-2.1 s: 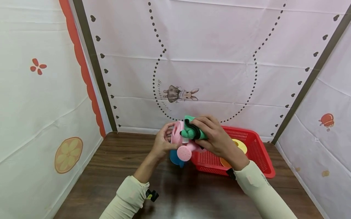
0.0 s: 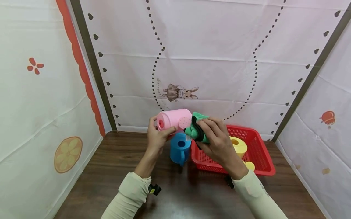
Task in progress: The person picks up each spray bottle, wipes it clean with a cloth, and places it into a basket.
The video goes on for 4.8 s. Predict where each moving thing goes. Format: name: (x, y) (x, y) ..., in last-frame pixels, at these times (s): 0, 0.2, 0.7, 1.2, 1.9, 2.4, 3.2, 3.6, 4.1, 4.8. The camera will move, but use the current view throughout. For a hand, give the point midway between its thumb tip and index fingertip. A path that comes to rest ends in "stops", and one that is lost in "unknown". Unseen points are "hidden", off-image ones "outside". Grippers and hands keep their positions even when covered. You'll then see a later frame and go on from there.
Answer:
pink toy watering can: (174, 120) (174, 120) (171, 119) (172, 120) (173, 117) (174, 122) (183, 119) (187, 120) (188, 122) (211, 142)
green cloth with black trim: (197, 128) (196, 127) (189, 131) (192, 123) (192, 125) (190, 124) (207, 127) (204, 127) (200, 124) (206, 115)
left hand: (162, 122) (162, 121) (162, 121) (163, 123) (163, 119) (169, 122) (171, 119) (176, 120) (184, 123) (204, 134)
right hand: (189, 131) (187, 132) (181, 135) (184, 126) (183, 129) (182, 127) (199, 127) (195, 130) (191, 126) (198, 112)

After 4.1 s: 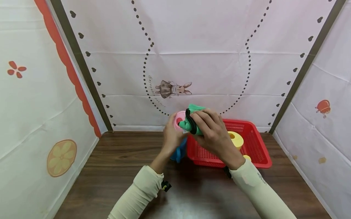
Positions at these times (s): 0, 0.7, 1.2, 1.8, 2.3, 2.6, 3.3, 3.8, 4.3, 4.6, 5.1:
pink toy watering can: (180, 120) (204, 139) (212, 148) (218, 152) (217, 153) (214, 154) stops
blue toy watering can: (179, 151) (179, 151) (179, 151) (179, 151) (179, 151) (179, 151) (179, 151) (174, 144) stops
green cloth with black trim: (192, 120) (198, 111) (196, 111) (194, 114) (194, 115) (194, 114) (192, 116) (192, 119) (192, 120) (192, 122) (191, 123)
left hand: (177, 120) (199, 130) (207, 139) (216, 144) (216, 143) (206, 135) (163, 138) (170, 140) (169, 142) stops
right hand: (183, 124) (190, 108) (190, 109) (187, 112) (187, 112) (187, 112) (185, 114) (186, 117) (185, 118) stops

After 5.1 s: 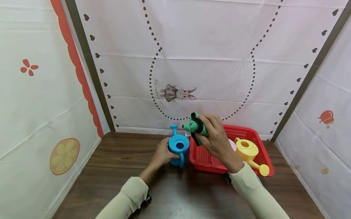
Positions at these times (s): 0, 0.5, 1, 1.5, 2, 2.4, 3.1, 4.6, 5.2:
blue toy watering can: (179, 148) (175, 146) (173, 138) (176, 127) (185, 131) (185, 134) (179, 122) (184, 129) (182, 123)
green cloth with black trim: (196, 127) (195, 127) (194, 128) (195, 126) (198, 123) (188, 124) (183, 132) (183, 128) (185, 136)
left hand: (171, 146) (168, 144) (167, 136) (173, 126) (182, 129) (182, 131) (174, 121) (182, 133) (177, 123)
right hand: (189, 124) (189, 124) (187, 125) (187, 124) (190, 120) (180, 124) (176, 135) (176, 128) (177, 138)

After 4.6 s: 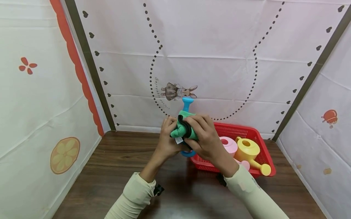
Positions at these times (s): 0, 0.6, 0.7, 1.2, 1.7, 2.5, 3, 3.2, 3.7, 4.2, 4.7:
blue toy watering can: (185, 129) (183, 123) (183, 123) (182, 126) (185, 129) (187, 119) (180, 122) (180, 123) (184, 127) (184, 133) (186, 130)
green cloth with black trim: (184, 127) (185, 135) (187, 135) (202, 127) (201, 121) (178, 134) (186, 135) (198, 129) (201, 120) (192, 119) (178, 128)
left hand: (183, 132) (177, 122) (178, 123) (177, 126) (182, 129) (176, 123) (174, 121) (174, 123) (179, 127) (181, 130) (182, 131)
right hand: (177, 128) (178, 138) (180, 138) (195, 125) (192, 117) (172, 136) (180, 137) (189, 129) (193, 117) (185, 116) (172, 127)

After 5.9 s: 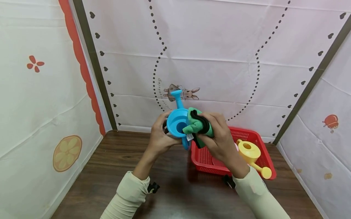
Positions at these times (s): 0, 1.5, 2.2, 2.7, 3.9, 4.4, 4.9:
green cloth with black trim: (197, 125) (207, 125) (198, 124) (203, 124) (198, 122) (198, 123) (206, 128)
right hand: (191, 124) (198, 120) (190, 118) (194, 120) (190, 117) (189, 119) (197, 123)

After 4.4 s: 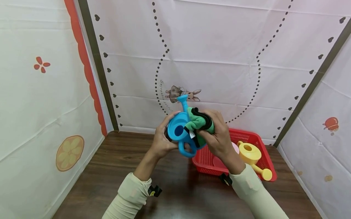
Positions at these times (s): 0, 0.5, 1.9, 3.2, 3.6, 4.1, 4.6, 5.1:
blue toy watering can: (180, 129) (181, 126) (174, 124) (178, 129) (177, 130) (176, 126) (178, 128) (179, 134)
green cloth with black trim: (200, 124) (207, 129) (191, 125) (193, 127) (191, 126) (201, 131) (201, 131) (196, 130)
left hand: (177, 127) (172, 122) (169, 121) (174, 128) (174, 129) (169, 122) (170, 126) (174, 133)
right hand: (191, 120) (199, 124) (183, 126) (184, 127) (185, 126) (193, 130) (194, 129) (188, 129)

